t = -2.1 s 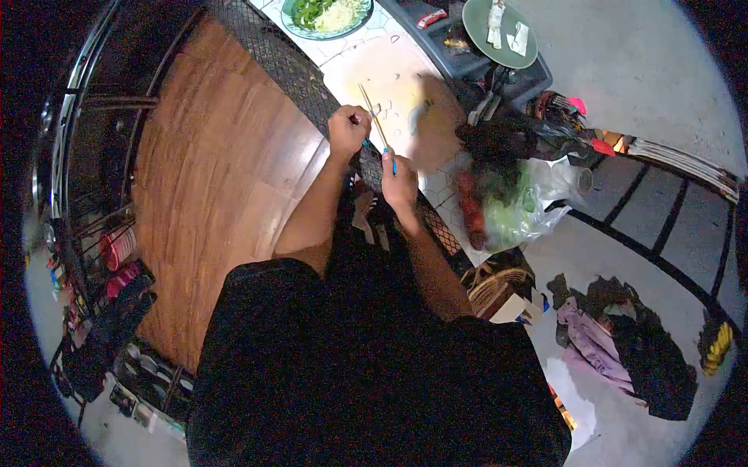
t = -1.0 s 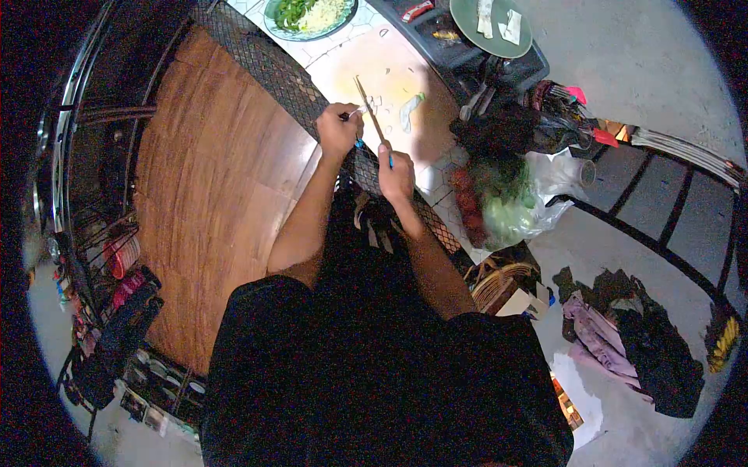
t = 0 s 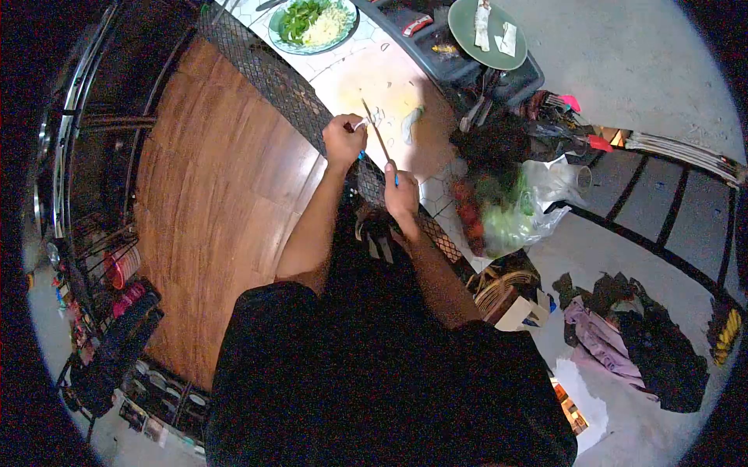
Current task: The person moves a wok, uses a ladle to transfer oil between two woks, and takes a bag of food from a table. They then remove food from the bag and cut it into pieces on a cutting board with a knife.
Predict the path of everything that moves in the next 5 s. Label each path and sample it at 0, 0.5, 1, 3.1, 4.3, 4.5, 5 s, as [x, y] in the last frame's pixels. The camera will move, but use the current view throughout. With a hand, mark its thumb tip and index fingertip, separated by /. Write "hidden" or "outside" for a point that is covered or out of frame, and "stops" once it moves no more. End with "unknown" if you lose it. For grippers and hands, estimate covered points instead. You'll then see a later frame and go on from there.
knife with blue handle: [381, 142] [376, 141] [384, 144] [431, 129] [391, 145] [381, 124] [372, 126]
small pale piece of food: [360, 123] [360, 123] [359, 125] [473, 268] hidden hidden hidden
left hand: [361, 125]/[360, 122] [358, 126]/[357, 120] [361, 130]/[355, 125] [441, 253]/[446, 225] [367, 95]/[371, 89] [371, 94]/[378, 88] [370, 89]/[376, 85]
right hand: [390, 167]/[393, 170] [382, 164]/[387, 165] [389, 167]/[394, 175] [412, 180]/[424, 175] [367, 172]/[353, 182] [362, 148]/[340, 158] [346, 144]/[328, 149]

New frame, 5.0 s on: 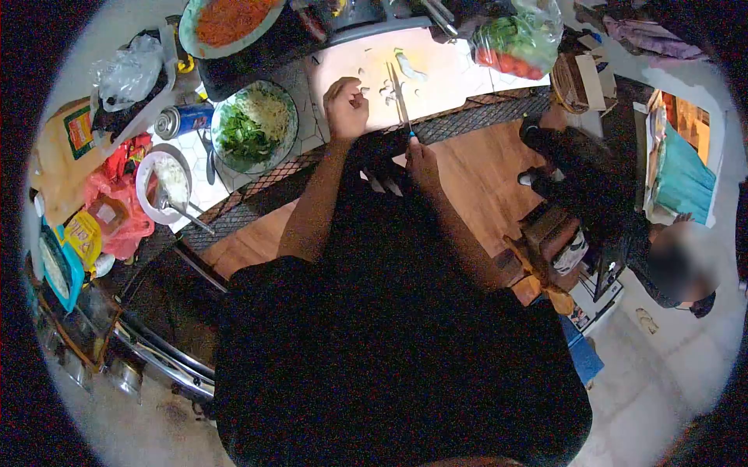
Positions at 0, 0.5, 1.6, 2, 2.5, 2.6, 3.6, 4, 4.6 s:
knife with blue handle: [403, 107] [405, 105] [404, 105] [398, 108] [427, 108] [431, 108] [447, 119] [440, 114] [424, 100]
left hand: [360, 93]/[359, 86] [360, 90]/[356, 91] [358, 100]/[356, 91] [356, 97]/[354, 91] [359, 83]/[357, 79] [372, 84]/[369, 78] [406, 99]/[409, 92] [418, 82]/[423, 72] [419, 85]/[420, 80]
right hand: [413, 138]/[404, 154] [415, 138]/[405, 158] [409, 143]/[402, 161] [408, 142]/[400, 160] [427, 142]/[416, 156] [432, 142]/[420, 157] [447, 151]/[431, 164] [442, 146]/[429, 161] [427, 132]/[421, 139]

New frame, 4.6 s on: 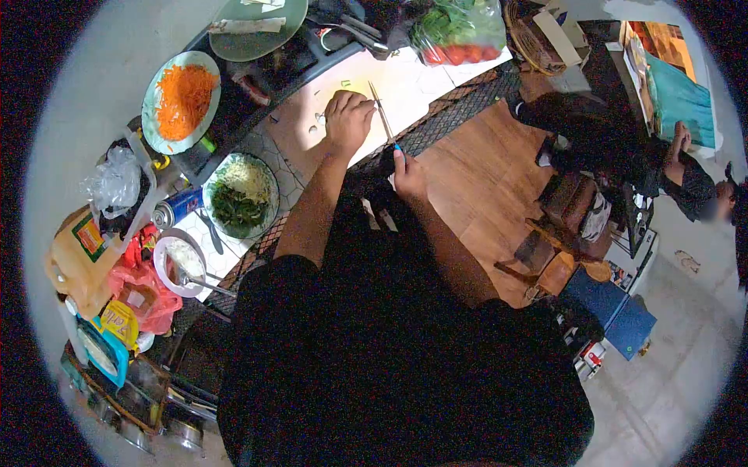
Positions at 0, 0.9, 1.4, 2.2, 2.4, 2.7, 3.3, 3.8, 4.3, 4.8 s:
right hand: [398, 152]/[397, 159] [392, 149]/[391, 162] [395, 147]/[395, 159] [391, 148]/[390, 161] [394, 145]/[393, 158] [393, 155]/[393, 173] [384, 145]/[385, 160] stops

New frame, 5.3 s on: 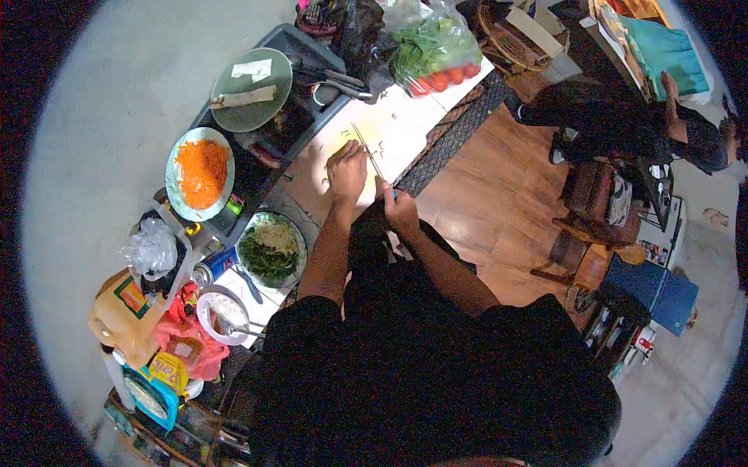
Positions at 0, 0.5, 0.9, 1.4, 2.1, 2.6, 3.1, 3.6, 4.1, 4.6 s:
knife with blue handle: [374, 160] [376, 161] [370, 158] [372, 160] [373, 164] [371, 162] [369, 165] [369, 167] [393, 172] [390, 156]
pile of chopped pale food pieces: hidden hidden hidden hidden hidden hidden hidden [370, 149] [370, 149] [344, 163]
left hand: [366, 154]/[360, 149] [360, 154]/[361, 149] [360, 153]/[359, 154] [360, 152]/[360, 151] [359, 152]/[359, 154] [357, 153]/[355, 155] [355, 151]/[353, 154] [349, 151]/[340, 133] [351, 154]/[346, 143] [339, 178]/[317, 167]
right hand: [386, 184]/[390, 200] [386, 189]/[391, 200] [383, 180]/[386, 188] [387, 188]/[392, 189] [386, 185]/[389, 198] [383, 182]/[392, 198] [382, 188]/[386, 203] [383, 187]/[394, 200] [407, 195]/[407, 209] [405, 178]/[416, 187]

